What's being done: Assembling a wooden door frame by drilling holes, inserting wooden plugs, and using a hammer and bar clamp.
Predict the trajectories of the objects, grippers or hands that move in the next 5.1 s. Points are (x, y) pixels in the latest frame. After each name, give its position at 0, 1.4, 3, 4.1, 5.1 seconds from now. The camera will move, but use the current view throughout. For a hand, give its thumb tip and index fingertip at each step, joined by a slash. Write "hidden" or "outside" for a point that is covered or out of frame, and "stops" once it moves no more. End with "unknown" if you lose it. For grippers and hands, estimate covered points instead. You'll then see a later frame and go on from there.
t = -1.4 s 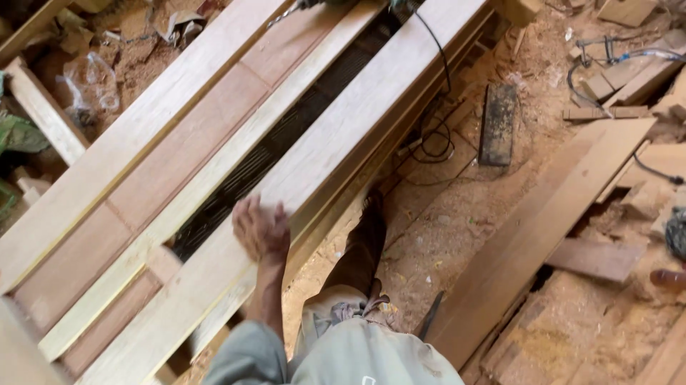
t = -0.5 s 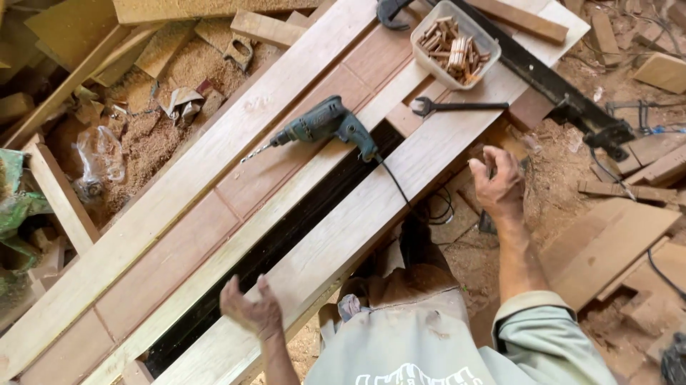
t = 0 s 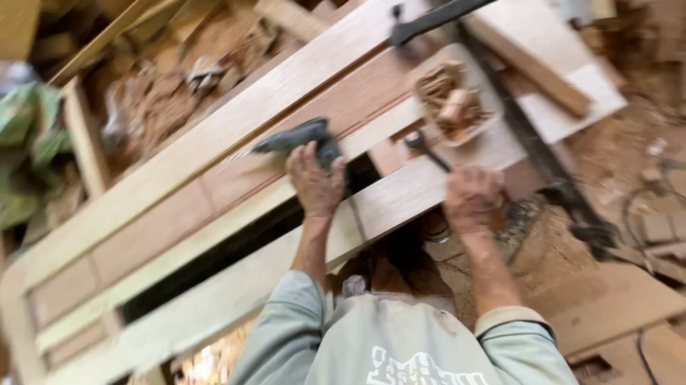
open-end wrench: (437, 160) (583, 313) (678, 281) (614, 282) (634, 261)
plastic tub of wooden plugs: (453, 98) (455, 99) (196, 210) stops
reddish-brown wooden block: (523, 179) (523, 179) (523, 179) (525, 176) (539, 172)
left hand: (343, 161)/(317, 143) (431, 109)/(433, 99) (504, 221)/(494, 210) (516, 186)/(515, 210) (526, 178)/(518, 187)
right hand: (457, 175)/(462, 174) (567, 333)/(577, 329) outside (619, 295)/(625, 315) (644, 265)/(612, 264)

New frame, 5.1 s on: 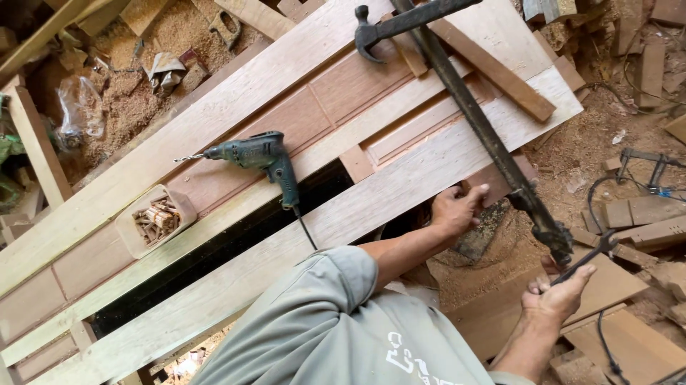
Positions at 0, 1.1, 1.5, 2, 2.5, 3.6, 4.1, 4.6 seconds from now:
open-end wrench: (581, 262) (511, 134) (499, 113) (499, 113) hidden hidden hidden hidden
reddish-brown wooden block: (498, 180) (295, 233) (245, 283) stops
short thin wooden strip: (408, 51) (408, 51) (401, 52) (408, 46) (382, 115) (338, 129) stops
left hand: (486, 187)/(480, 194) (293, 257)/(291, 251) (241, 305)/(255, 312) (214, 277)/(216, 297) (259, 170)/(252, 170) (276, 209)/(262, 208) unknown
right hand: (589, 267)/(562, 265) (528, 154)/(535, 148) (408, 88)/(420, 72) (422, 64)/(438, 49) (411, 142)/(418, 141) unknown

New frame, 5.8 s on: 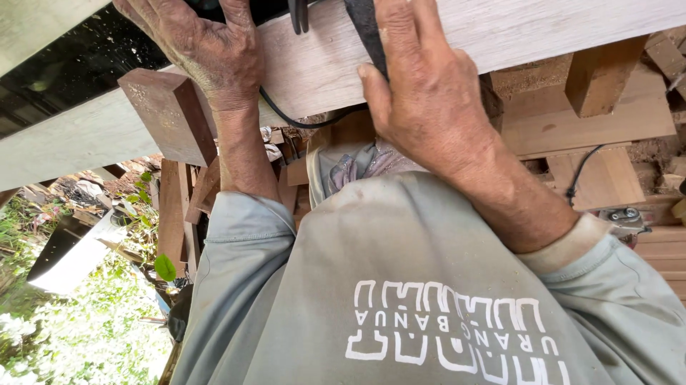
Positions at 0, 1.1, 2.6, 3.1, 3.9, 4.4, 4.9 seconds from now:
black claw hammer: (364, 27) outside outside outside stops
right hand: (363, 72)/outside outside outside outside outside outside outside

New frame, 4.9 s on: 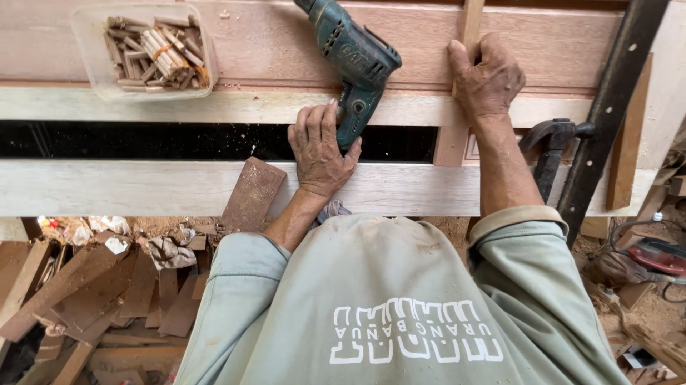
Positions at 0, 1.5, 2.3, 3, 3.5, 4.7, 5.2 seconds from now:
short thin wooden strip: (471, 24) (464, 50) stops
long metal bar clamp: (613, 102) (616, 173) (614, 148) (610, 138) (521, 115) (471, 135) (485, 157)
left hand: (360, 139)/(333, 104) (371, 150)/(337, 118) (622, 104)/(607, 66) (659, 61)/(619, 51) (584, 46)/(546, 31) (440, 185)/(441, 164) (485, 219)/(472, 178)
right hand: (454, 42)/(477, 64) (585, 221)/(601, 226) (546, 287)/(541, 270) (521, 296)/(521, 282) (463, 281)/(461, 256) (437, 274)/(450, 263) (458, 300)/(478, 273)

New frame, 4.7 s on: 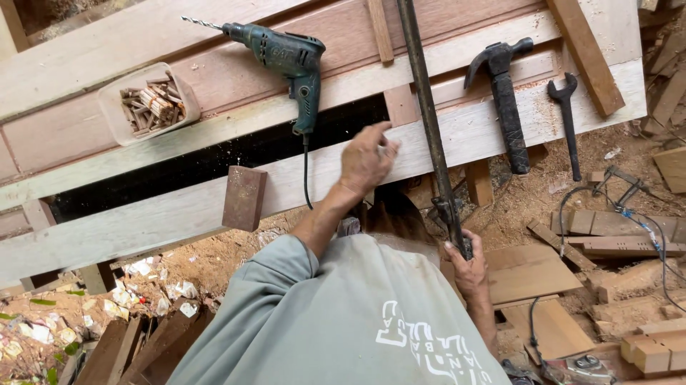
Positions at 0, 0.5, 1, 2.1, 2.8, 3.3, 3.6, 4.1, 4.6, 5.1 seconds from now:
reddish-brown wooden block: (244, 198) (244, 198) (244, 198) (361, 227) (406, 243) (408, 195) (357, 174) (334, 189) (345, 209) (324, 274)
long metal bar clamp: (424, 96) (426, 102) (432, 120) (432, 122) (432, 120) (423, 111) (405, 108) (370, 110) (370, 127) (387, 144)
left hand: (398, 143)/(393, 124) (454, 161)/(431, 129) (377, 195)/(363, 180) (359, 258)/(336, 213) (394, 209)/(397, 211) (422, 152)/(434, 157) (429, 124)/(427, 140) (392, 131)/(389, 147) (390, 146)/(392, 154) (288, 221)/(322, 235)
right hand: (446, 242)/(462, 231) (462, 255)/(485, 227) unknown

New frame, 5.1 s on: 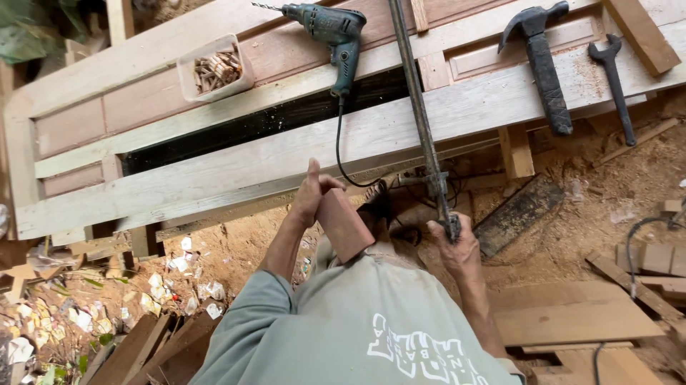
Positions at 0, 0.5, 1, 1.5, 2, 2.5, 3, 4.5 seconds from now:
reddish-brown wooden block: (344, 225) (358, 219) (394, 169) (412, 166) (416, 164) (448, 150) (442, 151) (438, 147)
long metal bar clamp: (413, 86) (414, 105) (420, 118) (423, 118) (421, 118) (421, 106) (416, 90) (413, 62)
left hand: (314, 161)/(346, 187) (351, 208)/(346, 211) (387, 175)/(373, 178) (399, 158)/(396, 165) (404, 152)/(397, 161) (422, 140)/(415, 154) (419, 140)/(414, 149) (417, 134)/(416, 138)
right hand: (431, 225)/(447, 219) (428, 224)/(445, 222) (459, 250)/(444, 245) (441, 250)/(464, 240) (441, 252)/(462, 240) (449, 247)/(462, 243) (441, 246)/(459, 237) (448, 242)/(448, 240)

